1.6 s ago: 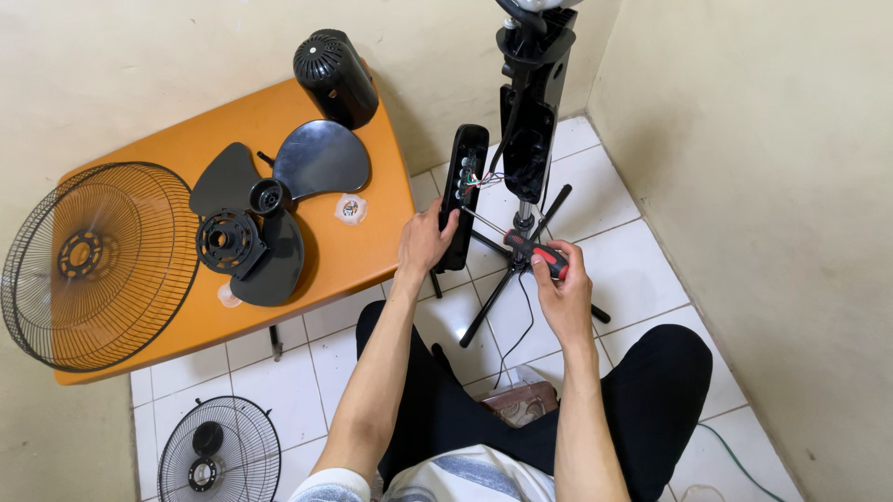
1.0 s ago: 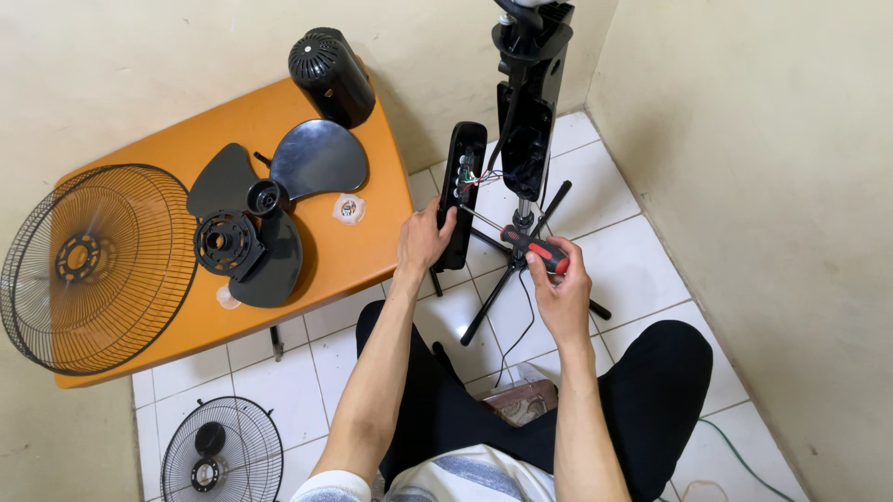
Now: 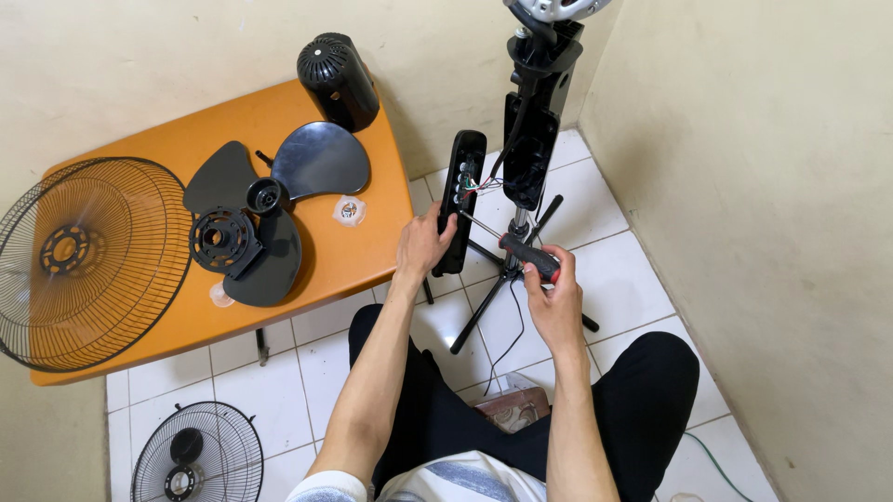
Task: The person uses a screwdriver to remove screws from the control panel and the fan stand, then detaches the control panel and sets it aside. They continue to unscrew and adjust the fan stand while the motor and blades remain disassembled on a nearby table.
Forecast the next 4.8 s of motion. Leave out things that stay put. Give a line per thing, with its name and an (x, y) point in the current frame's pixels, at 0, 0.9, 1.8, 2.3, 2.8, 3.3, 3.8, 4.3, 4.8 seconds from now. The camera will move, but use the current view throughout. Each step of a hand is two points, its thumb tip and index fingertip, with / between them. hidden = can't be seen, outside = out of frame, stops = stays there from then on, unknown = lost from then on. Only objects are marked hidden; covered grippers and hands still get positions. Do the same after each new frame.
right hand: (528, 264)/(546, 247) (534, 264)/(547, 247) (543, 256)/(551, 252) (541, 259)/(550, 254) (542, 259)/(551, 252) (543, 260)/(551, 253) stops

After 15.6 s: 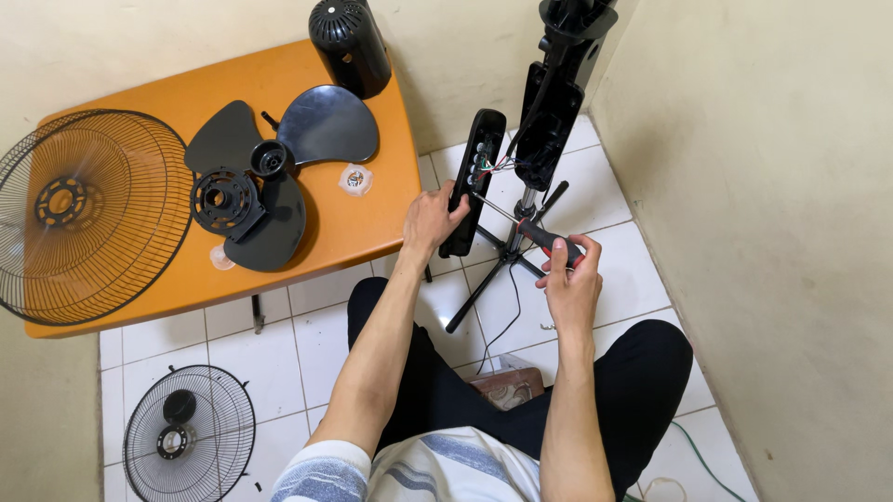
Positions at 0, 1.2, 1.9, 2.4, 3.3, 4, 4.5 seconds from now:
red and black screwdriver: (530, 231) (559, 231) (538, 226) (461, 220) (382, 138) (398, 163) (537, 231)
black control panel cover: (473, 183) (493, 180) (494, 181) (494, 181) (494, 181) (494, 181) (489, 187)
push-button switch assembly with wires: (480, 165) (500, 160) (494, 161) (494, 161) (494, 161) (494, 161) (490, 167)
small metal screw: hidden (488, 192) (462, 187) (393, 185) hidden hidden hidden
left hand: (465, 196)/(454, 191) (485, 193)/(471, 188) (456, 184)/(461, 170) (387, 183)/(395, 182) (339, 173)/(338, 170) (357, 165)/(350, 165) (484, 197)/(470, 178)
right hand: (558, 247)/(569, 242) (603, 244)/(601, 242) (591, 238)/(579, 236) (505, 228)/(494, 227) (384, 160)/(385, 162) (397, 191)/(405, 180) (528, 260)/(544, 245)

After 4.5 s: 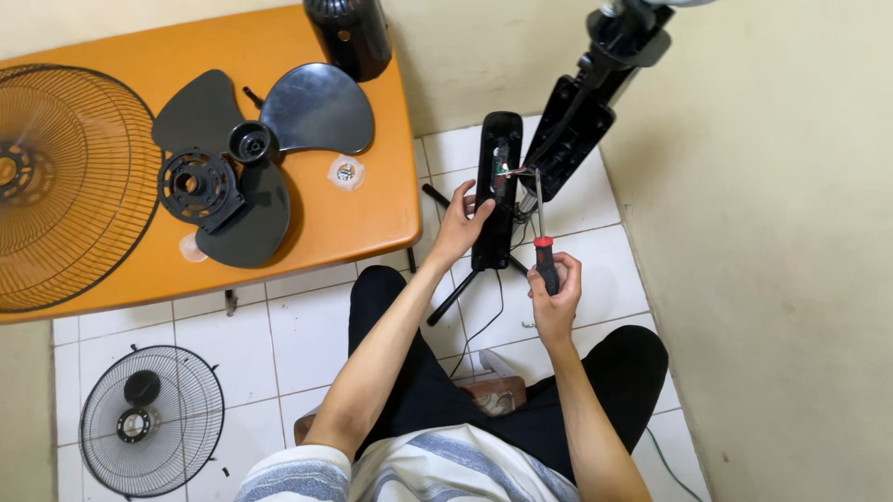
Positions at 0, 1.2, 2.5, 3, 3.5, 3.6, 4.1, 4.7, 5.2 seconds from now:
red and black screwdriver: (543, 244) (535, 218) (534, 220) (534, 211) (543, 228) (547, 235) (504, 246) (460, 205) (440, 173)
black control panel cover: (495, 191) (483, 229) (485, 230) (476, 225) (472, 227) (469, 226) (456, 226) (422, 199) (407, 174)
push-button switch assembly with wires: (500, 172) (487, 203) (494, 202) (495, 204) (502, 189) stops
left hand: (490, 202)/(476, 180) (477, 226)/(476, 218) (478, 220)/(484, 212) (465, 214)/(476, 208) (473, 221)/(460, 204) (475, 221)/(451, 201) (461, 214)/(432, 197) (418, 213)/(396, 187) (410, 212)/(385, 182)
right hand: (532, 272)/(549, 258) (500, 229)/(509, 215) (497, 228)/(506, 216) (500, 216)/(504, 213) (516, 232)/(522, 222) (524, 236)/(526, 228) (477, 257)/(482, 245) (437, 224)/(443, 213) (420, 191)/(426, 185)

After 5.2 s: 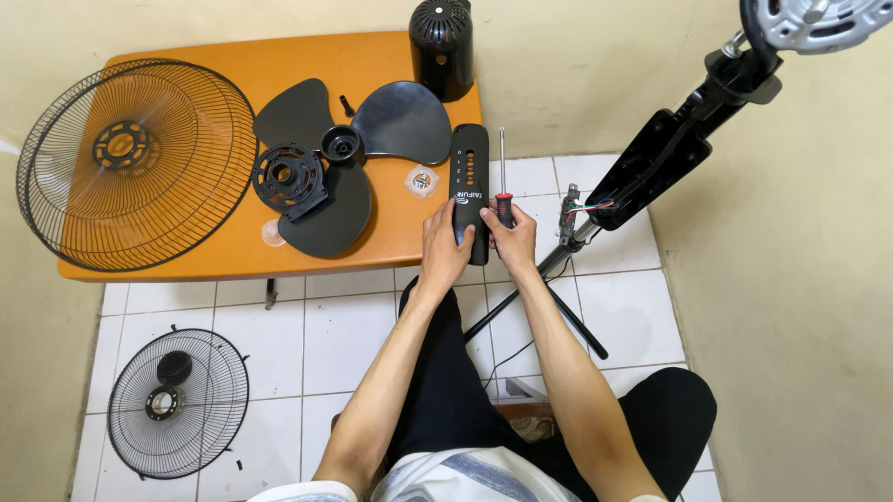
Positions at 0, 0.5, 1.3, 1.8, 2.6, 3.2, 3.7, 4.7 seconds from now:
red and black screwdriver: (504, 197) (503, 175) (562, 246) (604, 268) (623, 266) (627, 267) (617, 268) (615, 276)
black control panel cover: (470, 194) (466, 173) (461, 180) stops
push-button switch assembly with wires: (569, 213) (569, 213) (569, 213) (567, 222) (588, 257) (594, 254) (589, 255) (575, 260)
left hand: (470, 229)/(451, 198) (464, 226)/(445, 196) (514, 236)/(509, 206) (563, 232)/(548, 210) (564, 250)/(569, 231) (565, 240)/(584, 232) (561, 243)/(579, 230) (549, 246)/(556, 226)
right hand: (483, 211)/(487, 206) (481, 187)/(488, 187) (548, 256)/(550, 246) (587, 277)/(591, 267) (598, 275)/(599, 267) (602, 277)/(604, 264) (580, 282)/(592, 273) (593, 286)/(596, 274)

